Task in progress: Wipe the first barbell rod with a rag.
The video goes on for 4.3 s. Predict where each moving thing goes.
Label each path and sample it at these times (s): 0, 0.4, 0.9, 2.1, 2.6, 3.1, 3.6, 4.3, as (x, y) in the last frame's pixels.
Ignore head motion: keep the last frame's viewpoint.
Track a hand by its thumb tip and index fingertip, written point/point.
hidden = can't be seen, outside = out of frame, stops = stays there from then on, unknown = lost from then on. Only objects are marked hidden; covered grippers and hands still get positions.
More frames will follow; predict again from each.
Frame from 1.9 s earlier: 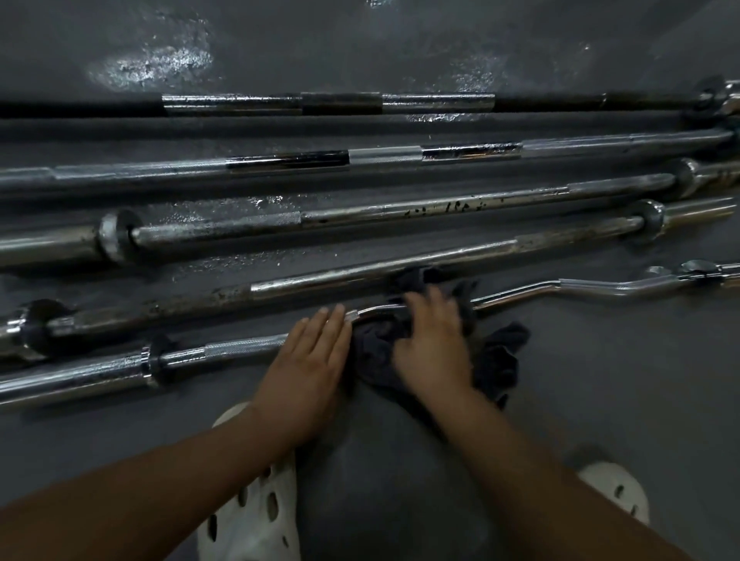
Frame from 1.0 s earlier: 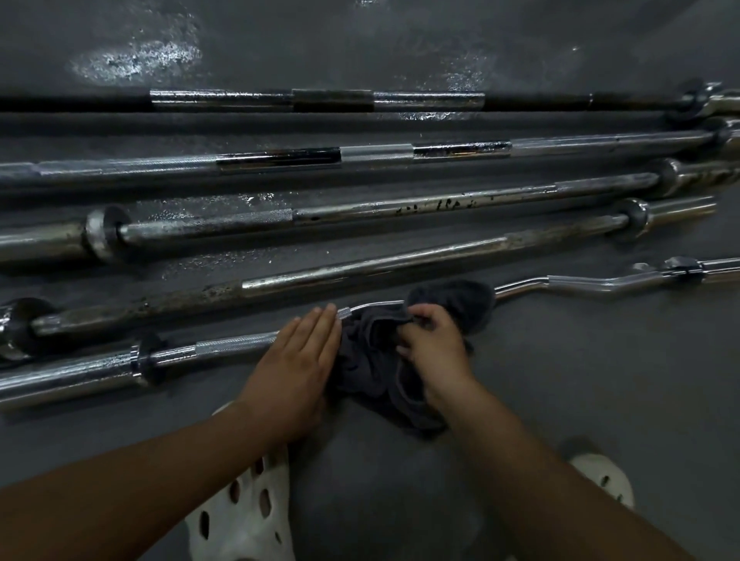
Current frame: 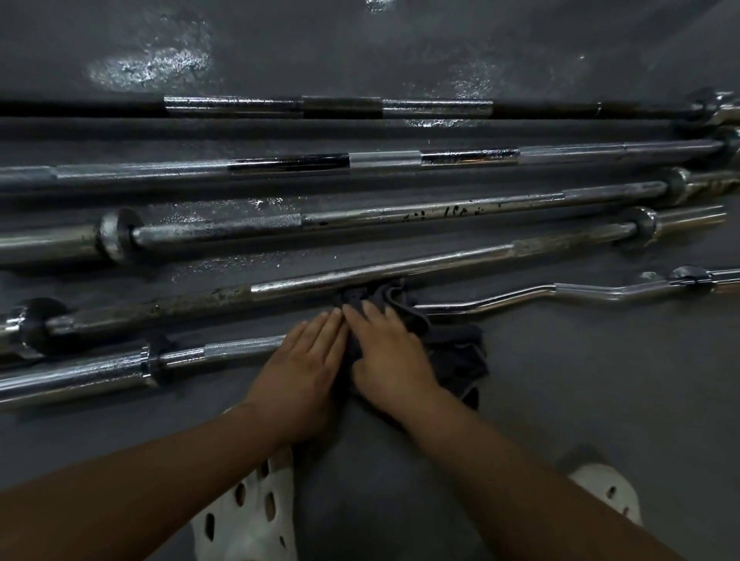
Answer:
dark grey rag: (414, 347) (406, 361) (412, 355) (432, 357) (439, 361) (465, 347) (455, 350) (415, 368)
chrome EZ curl barbell rod: (453, 309) (455, 314) (455, 329) (463, 322) (474, 323) (484, 319) (476, 323) (465, 326)
left hand: (325, 397)/(333, 332) (326, 404)/(335, 338) (320, 429)/(339, 356) (332, 410)/(360, 340) (367, 390)/(399, 331) (358, 389)/(391, 330) (358, 390)/(385, 333) (360, 382)/(387, 311)
right hand: (361, 360)/(345, 305) (411, 351)/(399, 302) (379, 400)/(381, 343) (445, 365)/(463, 317) (418, 389)/(420, 331) (503, 337)/(521, 297) (426, 362)/(428, 308) (396, 371)/(387, 317)

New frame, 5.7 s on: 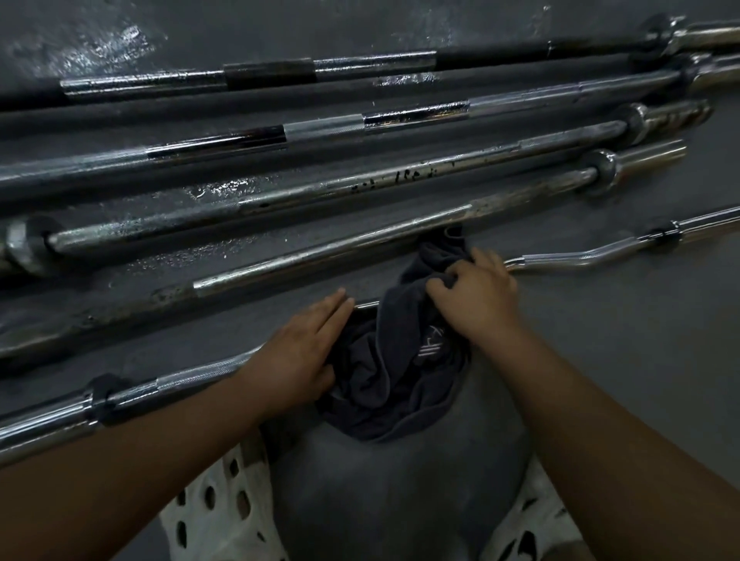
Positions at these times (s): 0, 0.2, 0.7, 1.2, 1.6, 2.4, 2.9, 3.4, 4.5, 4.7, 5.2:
dark grey rag: (400, 345) (402, 346) (394, 356) (380, 367) (359, 382) (359, 375) (366, 369) (397, 364) (421, 352) (392, 362) (401, 360)
chrome EZ curl barbell rod: (428, 289) (427, 291) (425, 294) (429, 296) (428, 297) (427, 299) (428, 299) (429, 298) (453, 288) (441, 292) (431, 295)
left hand: (325, 371)/(346, 302) (323, 369)/(346, 303) (321, 373)/(346, 308) (325, 374)/(346, 309) (321, 370)/(344, 293) (329, 351)/(339, 309) (324, 365)/(332, 345) (326, 369)/(351, 314) (355, 366)/(369, 311) (338, 375)/(354, 317) (332, 378)/(353, 312)
right hand: (429, 281)/(448, 279) (484, 284)/(484, 265) (478, 292)/(487, 255) (413, 337)/(409, 290) (360, 352)/(333, 315) (349, 331)/(359, 282) (355, 320)/(378, 332) (474, 290)/(462, 275) (491, 296)/(488, 263) (413, 316)/(430, 288) (458, 290)/(469, 276)

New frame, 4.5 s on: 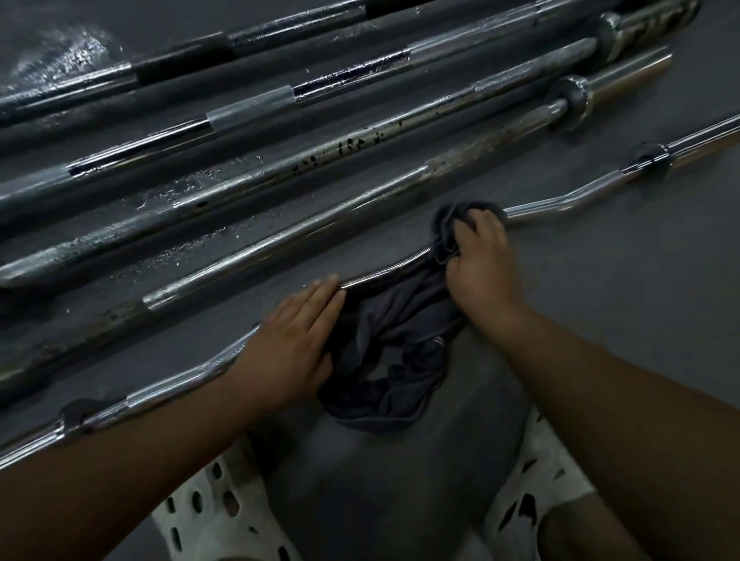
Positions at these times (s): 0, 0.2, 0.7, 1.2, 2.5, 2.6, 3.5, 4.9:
dark grey rag: (399, 330) (364, 346) (377, 341) (335, 353) (319, 359) (324, 363) (298, 479) (264, 387)
chrome EZ curl barbell rod: (419, 259) (407, 265) (394, 270) (388, 275) (378, 281) (377, 282) (379, 381) (361, 300)
left hand: (326, 355)/(335, 296) (310, 367)/(321, 304) (305, 370)/(318, 300) (287, 402)/(296, 325) (275, 388)/(277, 382) (273, 395)/(278, 383) (150, 513)/(181, 449) (183, 488)/(187, 392)
right hand: (462, 260)/(458, 225) (379, 295)/(393, 263) (426, 260)/(436, 243) (329, 327)/(312, 289) (307, 332)/(284, 297) (324, 321)/(294, 287) (316, 460)/(285, 409) (257, 397)/(224, 348)

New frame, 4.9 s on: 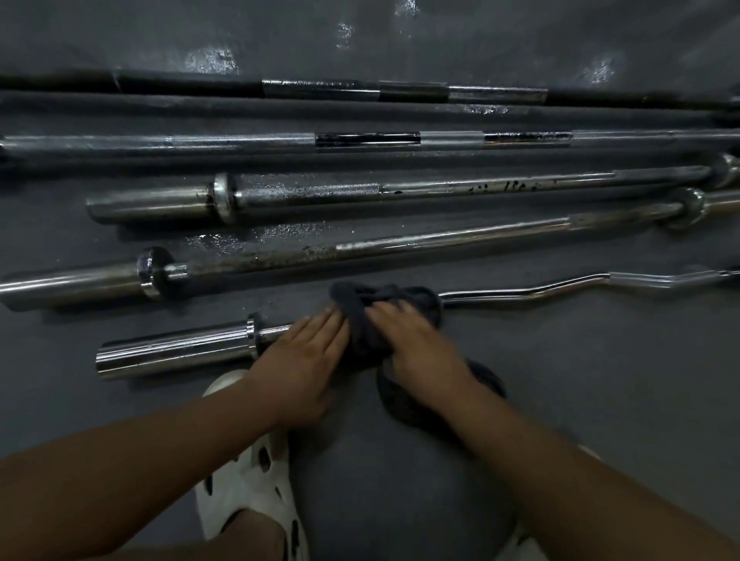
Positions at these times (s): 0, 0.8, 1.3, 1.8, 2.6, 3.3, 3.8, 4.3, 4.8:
dark grey rag: (405, 347) (411, 358) (390, 364) (396, 361) (381, 366) (387, 358) (397, 365) (398, 362) (382, 367)
left hand: (321, 408)/(335, 333) (308, 414)/(316, 375) (310, 411)/(316, 368) (308, 416)/(313, 376) (306, 413)/(313, 371) (305, 410)/(319, 356) (306, 412)/(311, 384) (306, 416)/(312, 381) (305, 411)/(312, 378)
right hand: (398, 354)/(379, 306) (387, 334)/(380, 302) (363, 345)/(346, 313) (387, 347)/(381, 313) (343, 374)/(331, 320) (335, 327)/(326, 326) (426, 315)/(451, 287) (361, 357)/(351, 314) (408, 335)/(398, 292)

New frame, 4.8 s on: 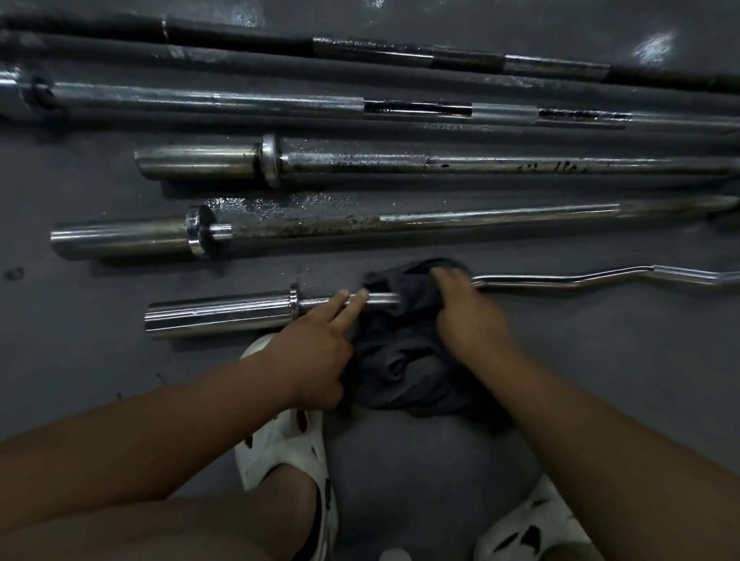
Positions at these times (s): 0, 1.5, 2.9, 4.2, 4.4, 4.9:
dark grey rag: (416, 341) (411, 345) (416, 347) (405, 339) (399, 344) (397, 331)
chrome EZ curl barbell rod: (567, 281) (548, 280) (549, 280) (537, 281) (539, 281) (543, 281)
left hand: (344, 377)/(348, 346) (341, 381)/(346, 351) (338, 380)/(348, 348) (306, 339)/(295, 263) (308, 340)/(295, 267) (311, 344)/(298, 266)
right hand: (445, 312)/(436, 268) (388, 315)/(381, 294) (426, 315)/(421, 269) (374, 329)/(373, 275) (320, 346)/(306, 294) (315, 310)/(311, 295)

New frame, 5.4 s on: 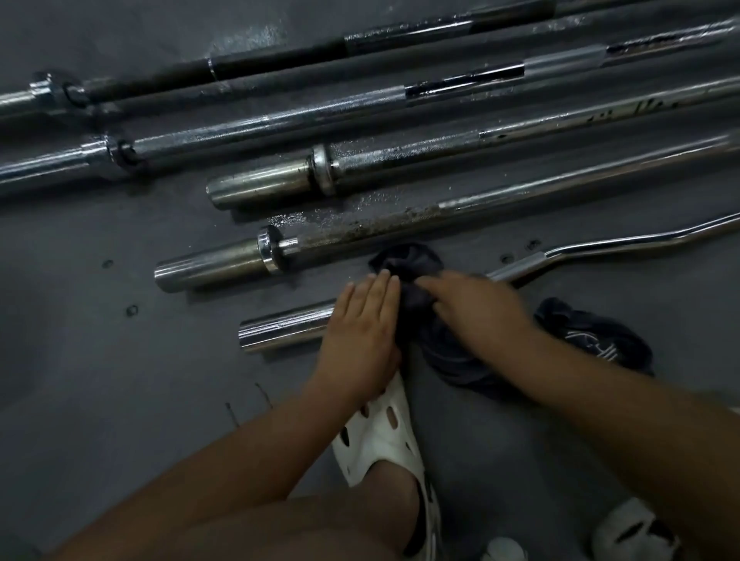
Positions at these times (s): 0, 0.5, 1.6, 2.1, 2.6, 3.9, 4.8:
dark grey rag: (486, 330) (503, 323) (525, 313) (513, 320) (513, 311) (537, 308) (568, 306)
chrome EZ curl barbell rod: (647, 241) (655, 241) (678, 237) stops
left hand: (388, 350)/(386, 285) (410, 356)/(424, 295) (419, 351)/(419, 300) (414, 349)/(421, 292) (415, 353)/(418, 297) (460, 343)/(479, 298) (463, 344)/(497, 281)
right hand: (428, 303)/(414, 282) (514, 287)/(495, 264) (475, 328)/(456, 279) (528, 261)/(530, 258) (461, 317)/(434, 282) (514, 315)/(525, 249) (562, 303)/(579, 236)

